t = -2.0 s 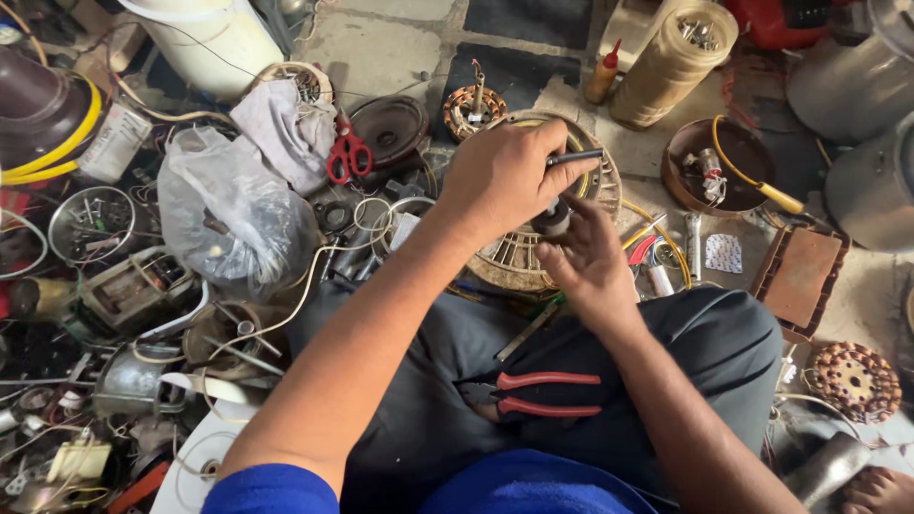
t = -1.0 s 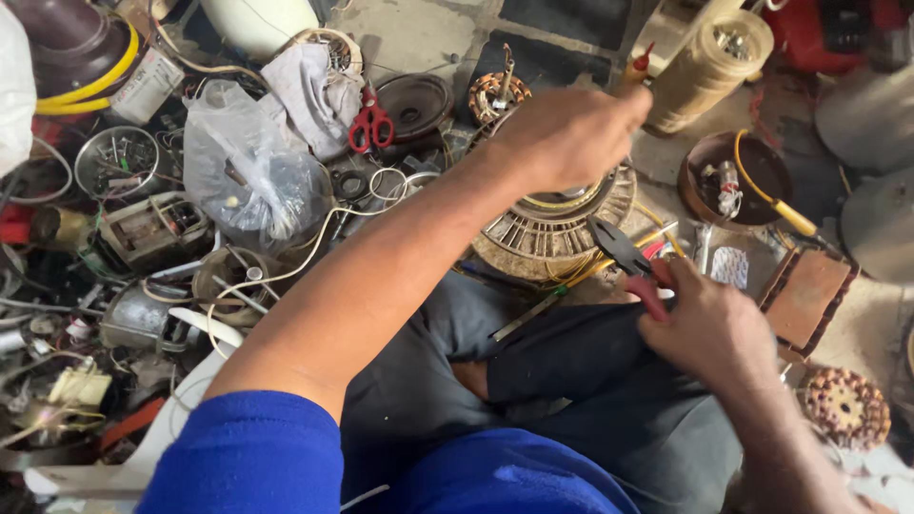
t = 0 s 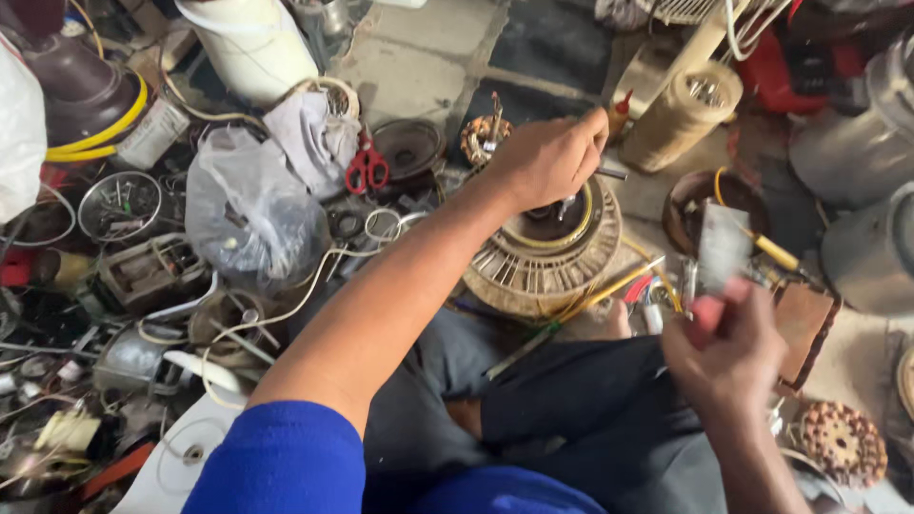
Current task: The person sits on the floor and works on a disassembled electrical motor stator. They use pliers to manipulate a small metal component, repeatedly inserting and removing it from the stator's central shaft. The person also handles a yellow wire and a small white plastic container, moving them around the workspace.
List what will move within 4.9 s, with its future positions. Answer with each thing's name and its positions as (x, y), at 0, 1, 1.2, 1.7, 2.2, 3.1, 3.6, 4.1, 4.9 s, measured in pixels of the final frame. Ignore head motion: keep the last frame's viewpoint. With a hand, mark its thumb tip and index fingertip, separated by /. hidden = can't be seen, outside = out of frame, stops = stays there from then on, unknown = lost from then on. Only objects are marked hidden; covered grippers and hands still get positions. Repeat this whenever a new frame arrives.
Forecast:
red-handled pliers: (714, 278) (522, 408) stops
metal bearing puller with T-handles: (578, 178) (447, 198) (450, 192) (462, 191) (456, 199) (449, 201) stops
small ball bearing: hidden hidden hidden hidden hidden (801, 283) (804, 298) (814, 290) (737, 288)
left hand: (597, 146)/(592, 139) (437, 165)/(443, 188) (439, 162)/(442, 184) (445, 164)/(447, 183) (448, 178)/(443, 195) (432, 174)/(442, 197) (433, 169)/(440, 197) (433, 171)/(442, 196) (426, 175)/(436, 198)
right hand: (676, 319)/(711, 296) (561, 228)/(573, 197) (558, 151)/(571, 123) (627, 154)/(624, 159) (712, 268)/(709, 267) (816, 293)/(800, 283) (840, 301)/(810, 289) (831, 305)/(816, 294) (841, 307)/(825, 299)

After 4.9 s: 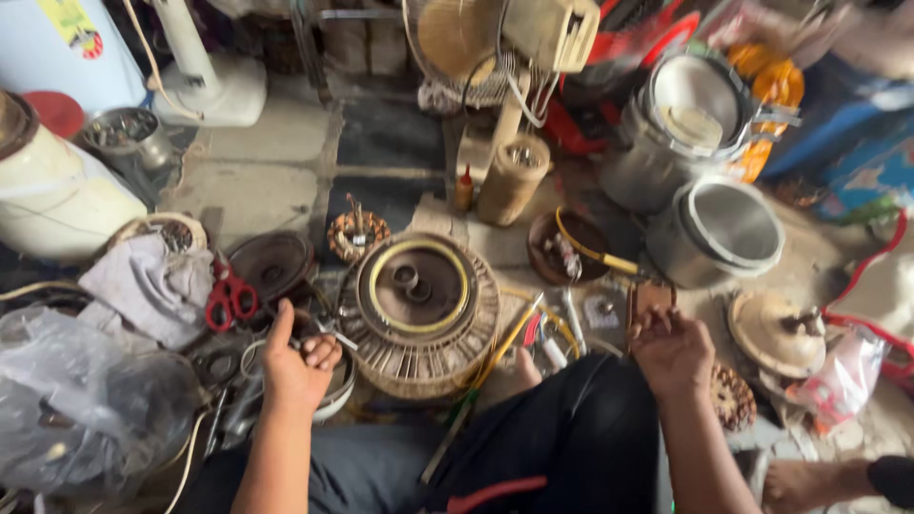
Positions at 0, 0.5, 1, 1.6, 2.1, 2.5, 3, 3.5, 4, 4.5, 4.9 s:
metal bearing puller with T-handles: (311, 326) (324, 330) (342, 330) (354, 330) (384, 349) (396, 341) (380, 340) (396, 332) (396, 332) (406, 349) (401, 353)
dark metal sleeve ring: (418, 290) (418, 290) (428, 302) (427, 314) (409, 323) stops
left hand: (282, 306)/(299, 327) (291, 300)/(314, 322) (318, 297)/(333, 318) (327, 298)/(345, 312) (369, 317)/(383, 328) (378, 334)/(380, 329) (364, 314)/(371, 324) (375, 315)/(373, 320) (377, 319)/(371, 319) (388, 323)/(379, 329) (381, 326)/(372, 333)
right hand: (683, 319)/(670, 316) (445, 307)/(446, 281) (413, 307)/(420, 296) (420, 324)/(428, 292) (388, 369)/(394, 331) (406, 354)/(405, 333) (387, 369)/(403, 340) (429, 324)/(426, 325) (424, 335)/(410, 348) (429, 364)/(429, 330) (435, 373)/(437, 339)

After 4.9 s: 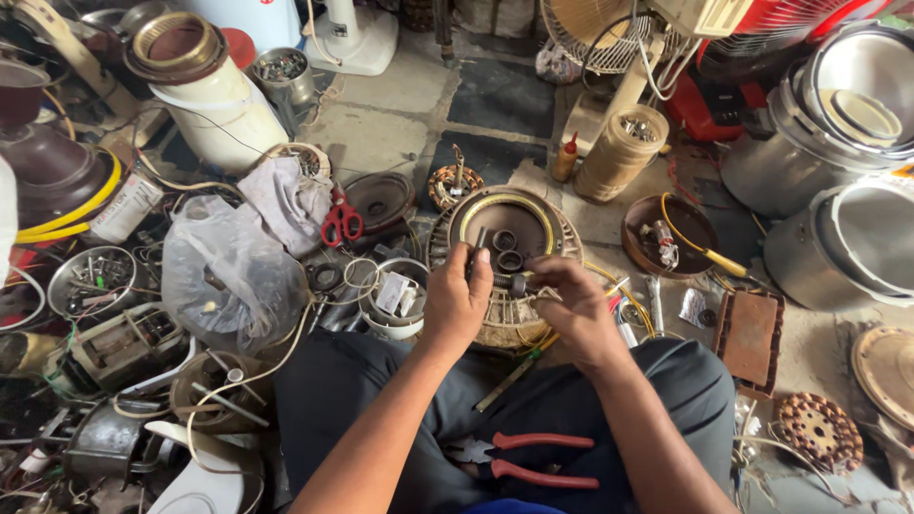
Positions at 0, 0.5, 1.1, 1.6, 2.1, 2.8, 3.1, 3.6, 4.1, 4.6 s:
metal bearing puller with T-handles: (503, 280) (503, 284) (503, 288) (502, 292) (495, 289) (463, 273) (457, 275) (479, 269) (493, 278) (485, 284)
dark metal sleeve ring: (510, 261) (510, 261) (510, 261) (510, 261) (510, 261) (510, 261) (513, 259) (516, 269) (524, 279) (502, 285)
left hand: (488, 253)/(478, 260) (486, 259)/(479, 261) (484, 263)/(476, 271) (482, 263)/(473, 271) (469, 260)/(468, 269) (437, 248)/(441, 259) (432, 250)/(433, 262) (453, 244)/(451, 243) (477, 256)/(469, 258) (464, 257)/(481, 266)
right hand: (534, 299)/(537, 274) (551, 280)/(528, 300) (532, 305)/(537, 273) (541, 287)/(520, 324) (524, 316)/(522, 283) (562, 252)/(557, 255) (510, 260)/(536, 251) (520, 266)/(521, 256) (524, 282)/(536, 268) (520, 289)/(526, 270)

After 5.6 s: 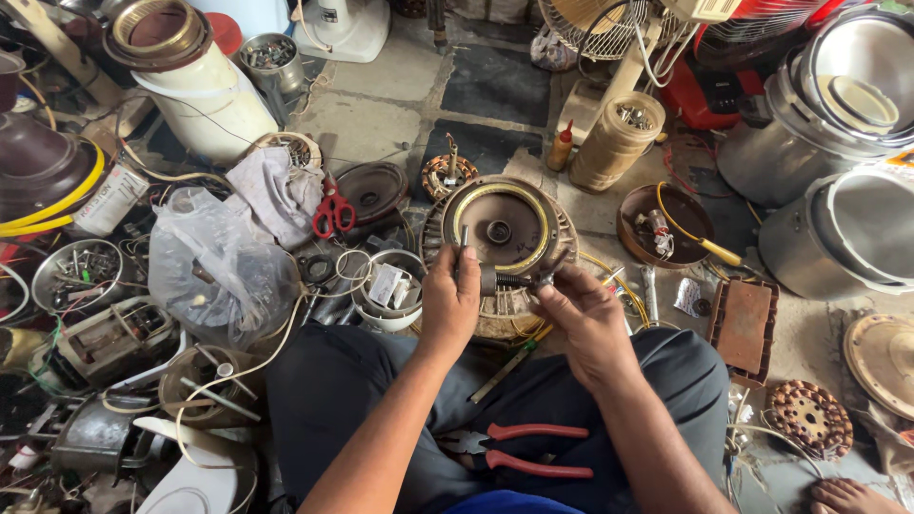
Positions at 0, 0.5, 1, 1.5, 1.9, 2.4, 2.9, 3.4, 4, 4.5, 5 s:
metal bearing puller with T-handles: (506, 280) (505, 285) (502, 285) (496, 278) (533, 288) (509, 288) (506, 283) (511, 287) (504, 314) (507, 315) (483, 312)
dark metal sleeve ring: (487, 280) (487, 284) (482, 284) (477, 280) (518, 287) (492, 288) (487, 282) (526, 293) hidden hidden hidden
left hand: (472, 250)/(472, 258) (474, 254)/(477, 260) (466, 256)/(472, 265) (462, 249)/(465, 258) (505, 256)/(506, 274) (476, 255)/(477, 280) (471, 252)/(477, 274) (494, 273)/(519, 270) (516, 327)/(507, 299) (514, 333)/(503, 306) (496, 325)/(477, 299)
right hand: (548, 290)/(548, 268) (524, 300)/(530, 275) (561, 283)/(550, 295) (521, 317)/(528, 273) (571, 259)/(572, 237) (567, 313)/(602, 230) (571, 308)/(581, 252) (559, 294)/(544, 279) (530, 318)/(516, 303) (545, 288)/(532, 288) (535, 320)/(512, 317)

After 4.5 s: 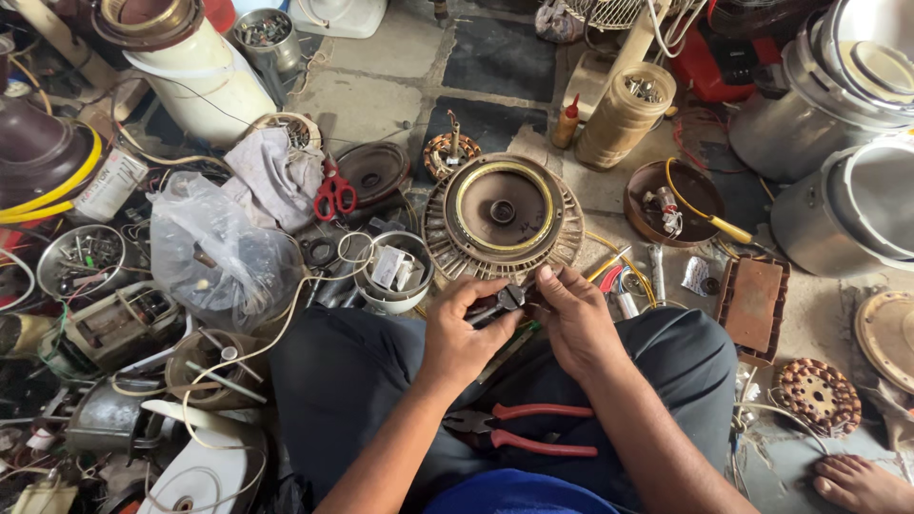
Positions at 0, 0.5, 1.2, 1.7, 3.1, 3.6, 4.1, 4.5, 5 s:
metal bearing puller with T-handles: (510, 297) (486, 294) (472, 275) (498, 277) (493, 284) (499, 284) (506, 280) (505, 276) (467, 259)
flat metal blade: (506, 356) (506, 356) (555, 298) (528, 297) (530, 266) (534, 263) (523, 267) (523, 263) (421, 266)
left hand: (517, 315)/(506, 288) (498, 307)/(480, 281) (480, 287)/(464, 260) (506, 290)/(500, 258) (510, 295)/(497, 262) (517, 298)/(503, 264) (518, 295)/(506, 263) (517, 289)/(501, 261) (457, 252)/(463, 239)
right hand: (547, 270)/(534, 270) (538, 302)/(515, 299) (558, 291)/(555, 286) (543, 305)/(537, 274) (575, 258)/(564, 251) (556, 256)/(555, 250) (542, 267)/(545, 257) (535, 261)/(533, 251) (525, 454)/(511, 403)

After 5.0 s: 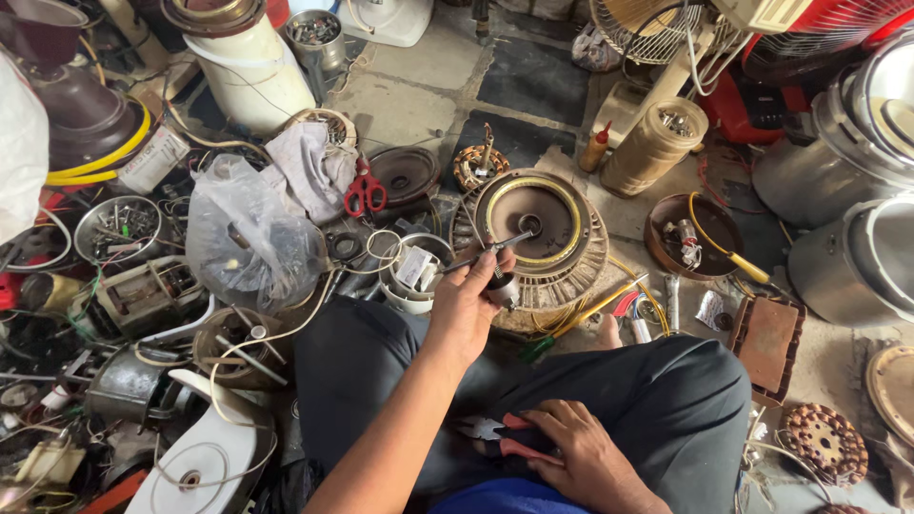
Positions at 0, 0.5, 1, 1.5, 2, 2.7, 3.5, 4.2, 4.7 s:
metal bearing puller with T-handles: (496, 264) (509, 271) (536, 287) (529, 301) (524, 295) (525, 310) (521, 301) (517, 304) (524, 310)
dark metal sleeve ring: (501, 288) (517, 293) (547, 305) (552, 308) (543, 299) (536, 312) (530, 306) (527, 308) (534, 315)
flat metal blade: (464, 263) (478, 275) (494, 289) (488, 286) (482, 284) (481, 288) (475, 281) (475, 283) (470, 287)
left hand: (488, 256)/(493, 244) (488, 261)/(507, 255) (523, 280)/(528, 257) (492, 279)/(514, 281) (504, 283)/(504, 277) (509, 280)/(514, 287) (512, 280)/(505, 279) (503, 274)/(504, 276) (515, 282)/(505, 285)
right hand: (534, 462)/(524, 410) (539, 351)/(556, 316) (538, 325)/(553, 292) (559, 330)/(566, 294) (558, 308)/(561, 307) (555, 346)/(568, 303) (574, 311)/(563, 287) (542, 355)/(572, 301) (571, 327)/(567, 306)

